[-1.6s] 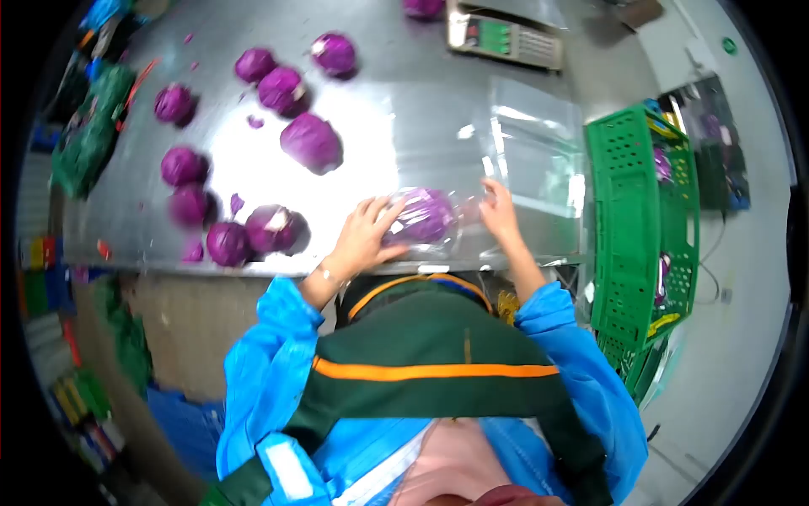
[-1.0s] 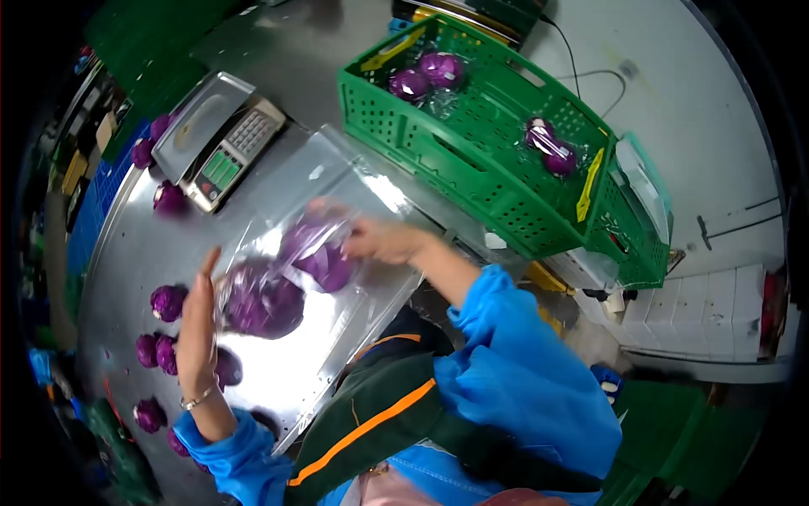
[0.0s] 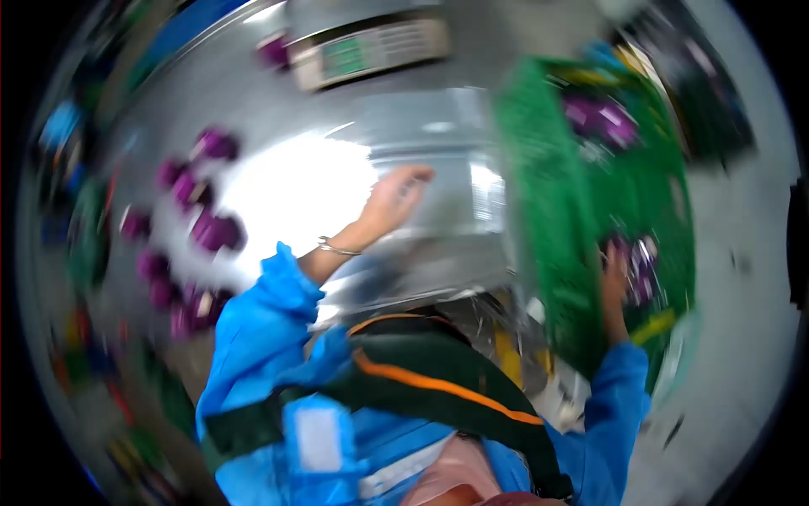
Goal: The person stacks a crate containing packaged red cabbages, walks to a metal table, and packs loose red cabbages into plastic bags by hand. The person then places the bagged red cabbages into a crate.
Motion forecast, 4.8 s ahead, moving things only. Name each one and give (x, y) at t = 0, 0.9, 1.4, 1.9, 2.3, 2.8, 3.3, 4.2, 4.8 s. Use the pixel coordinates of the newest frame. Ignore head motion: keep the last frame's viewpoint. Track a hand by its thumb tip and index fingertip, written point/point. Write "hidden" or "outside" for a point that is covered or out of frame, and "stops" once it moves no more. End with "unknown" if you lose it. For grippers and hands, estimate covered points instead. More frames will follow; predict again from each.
clear bag of two red cabbages: (628, 268) hidden hidden (661, 310) stops
red cabbage: (217, 231) (220, 209) (444, 303) (410, 309) (387, 309) (370, 303) (277, 212) (289, 245) (289, 245)
clear plastic bag: hidden (283, 260) (350, 215) (347, 231) (349, 232) (342, 216) (283, 219) (287, 273) (295, 255)
left hand: (428, 191)/(438, 179) (247, 283)/(231, 270) (368, 273)/(369, 266) (363, 263)/(362, 256) (362, 255)/(359, 247) (351, 259)/(363, 247) (291, 240)/(292, 205) (276, 278)/(282, 290) (276, 266)/(263, 244)
right hand: (598, 278)/(610, 253) (260, 209)/(255, 176) (486, 288)/(455, 266) (441, 288)/(425, 285) (415, 294)/(403, 286) (405, 282)/(382, 279) (349, 217)/(363, 184) (271, 306)/(269, 296) (377, 250)/(364, 213)

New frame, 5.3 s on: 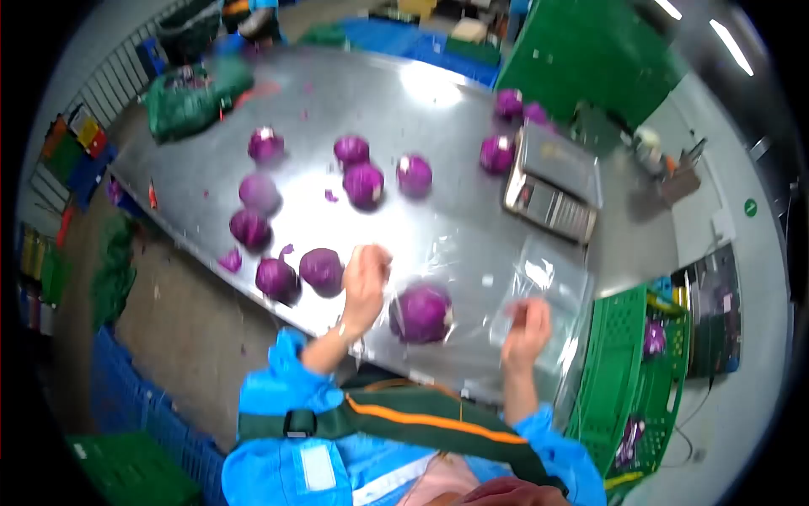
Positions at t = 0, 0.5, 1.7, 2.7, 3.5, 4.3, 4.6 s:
red cabbage: (421, 314) (398, 334) (665, 336) hidden hidden hidden hidden
red cabbage: (322, 271) (322, 271) (322, 271) (322, 271) (507, 220) (556, 129) (556, 129)
clear plastic bag: (427, 307) (398, 337) (664, 337) hidden hidden hidden hidden
clear plastic bag: hidden hidden hidden (458, 310) (459, 284) (473, 262) (457, 204)
left hand: (372, 233)/(383, 245) (365, 315)/(364, 324) (696, 278)/(692, 333) (309, 288)/(272, 262) (433, 324)/(434, 312) (452, 281)/(460, 266) (435, 266)/(458, 256)
right hand: (524, 291)/(516, 291) (450, 331)/(451, 341) (673, 342)/(665, 329) (524, 283)/(524, 257) (539, 215)/(510, 211) (503, 265)/(538, 239) (563, 263)/(576, 257)

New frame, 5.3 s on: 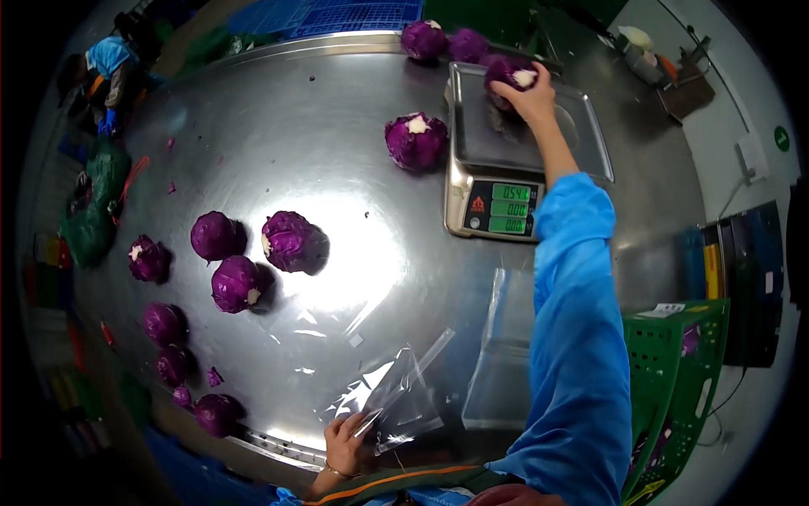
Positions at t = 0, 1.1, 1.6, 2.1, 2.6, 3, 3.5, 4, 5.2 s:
red cabbage: (511, 81) (292, 469) (297, 465) (297, 465) (313, 469) (367, 459) (373, 427) (713, 370) hidden
red cabbage: (289, 240) (289, 240) (289, 240) (289, 240) (289, 240) (289, 240) (289, 240) (289, 240) (338, 225)
clear plastic bag: (386, 395) (331, 467) (312, 496) (323, 487) (311, 478) (368, 471) (383, 458) (713, 361) hidden
left hand: (369, 442)/(370, 426) (306, 468)/(308, 464) (311, 478)/(323, 479) (311, 482)/(315, 476) (242, 454)/(252, 449) (324, 444)/(324, 450) (345, 420)/(348, 409) (438, 427)/(443, 415) (387, 417)/(382, 413)
right hand: (496, 86)/(538, 64) (385, 420)/(392, 413) (329, 497)/(324, 491) (568, 490)/(565, 476) (433, 432)/(434, 420) (432, 435)/(436, 440) (407, 445)/(394, 420) (715, 373)/(711, 357) (311, 222)/(337, 192)

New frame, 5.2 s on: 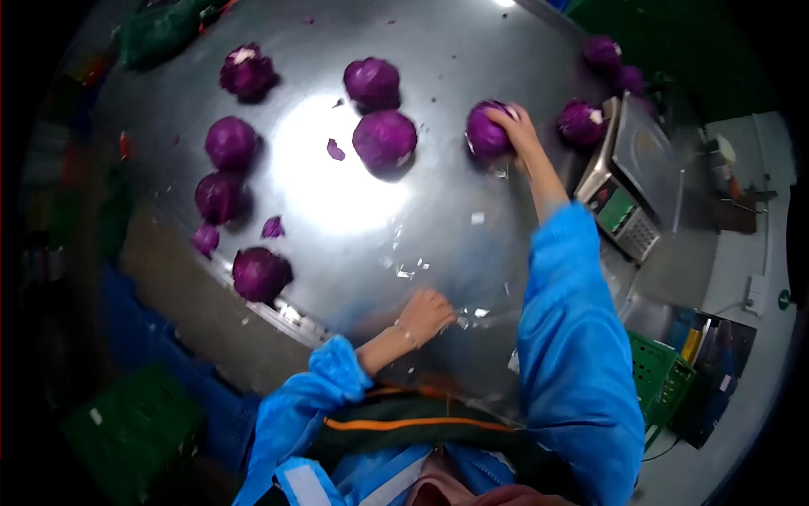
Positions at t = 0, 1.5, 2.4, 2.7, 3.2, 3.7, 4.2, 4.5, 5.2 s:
red cabbage: (490, 130) (589, 295) (396, 255) stops
red cabbage: (384, 140) (384, 140) (394, 165) (397, 175) stops
red cabbage: (221, 197) (221, 197) (221, 197) (222, 219) (602, 224) (662, 184) (657, 162) (649, 162) (437, 374)
red cabbage: (233, 143) (233, 143) (233, 143) (233, 143) (222, 158) (279, 176) stops
clear plastic bag: (455, 266) (429, 284) (414, 288) (414, 288) (414, 288) (414, 288) (414, 288) (410, 300) (413, 307)
left hand: (450, 321)/(446, 317) (432, 342)/(451, 322) (293, 279)/(235, 251) (227, 230)/(202, 204) (263, 171)/(210, 142) (388, 233)/(372, 174) (411, 352)/(436, 340) (428, 355)/(417, 337) (403, 384)/(407, 360)
right hand: (493, 115)/(508, 106) (632, 287)/(616, 261) (374, 189)/(400, 131) (392, 194)/(421, 130) (649, 224)/(613, 198) (651, 186)/(683, 186) (711, 216)/(719, 218) (644, 141)/(669, 139) (468, 383)/(450, 359)

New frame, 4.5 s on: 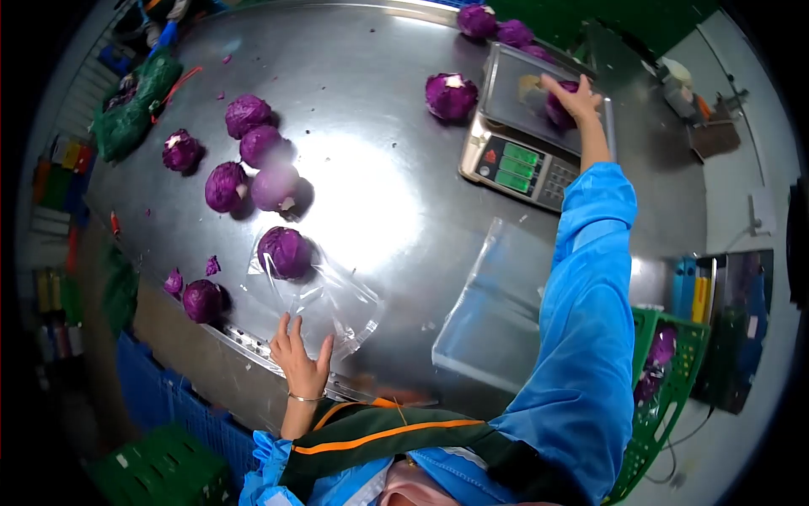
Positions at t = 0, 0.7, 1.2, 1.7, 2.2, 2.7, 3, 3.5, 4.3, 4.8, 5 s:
red cabbage: (284, 253) (284, 253) (284, 253) (374, 332) (394, 346) (341, 344) (345, 339) (345, 339) (264, 427) (302, 401) (336, 359)
red cabbage: (566, 104) (333, 360) (309, 316) (332, 317) (344, 329) (296, 339) (290, 339) (290, 339) (217, 406) (257, 367) (303, 332)
clear plastic bag: (313, 293) (318, 301) (333, 296) (388, 308) (379, 329) (321, 343) (317, 343) (329, 350) (252, 402) (288, 368) (327, 338)
left hand: (321, 341)/(301, 320) (311, 371)/(296, 342) (299, 341)/(283, 325) (283, 275)/(306, 267) (312, 293)/(325, 292) (266, 317)/(275, 315) (276, 333)/(273, 338) (260, 334)/(268, 332) (122, 365)/(143, 366) (195, 321)/(215, 322) (260, 275)/(270, 279)
right hand: (553, 83)/(595, 73) (347, 366)/(342, 346) (351, 289)/(359, 274) (450, 289)/(463, 302) (413, 348)/(422, 330) (321, 361)/(322, 350) (245, 364)/(245, 357) (334, 501)/(328, 488) (420, 477)/(418, 466) (405, 428)/(398, 414) (414, 358)/(404, 358)

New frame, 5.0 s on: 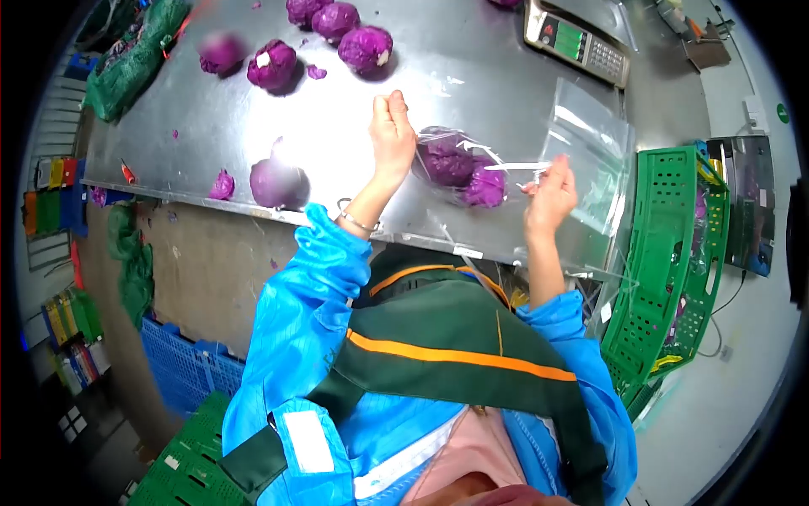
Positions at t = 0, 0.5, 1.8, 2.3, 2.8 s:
red cabbage: (483, 183) (475, 193) (698, 272) (689, 297) hidden
red cabbage: (445, 158) (435, 181) (711, 238) (693, 277) hidden
clear plastic bag: (464, 168) (460, 190) (705, 254) (691, 286) hidden
left hand: (396, 95)/(399, 107) (435, 184)/(431, 148) (715, 247)/(715, 238) (719, 192)/(712, 187) (574, 133)/(570, 132)
right hand: (561, 160)/(545, 170) (501, 195)/(489, 213) (707, 283)/(697, 269) (691, 352)/(691, 340) (656, 240)/(656, 230)

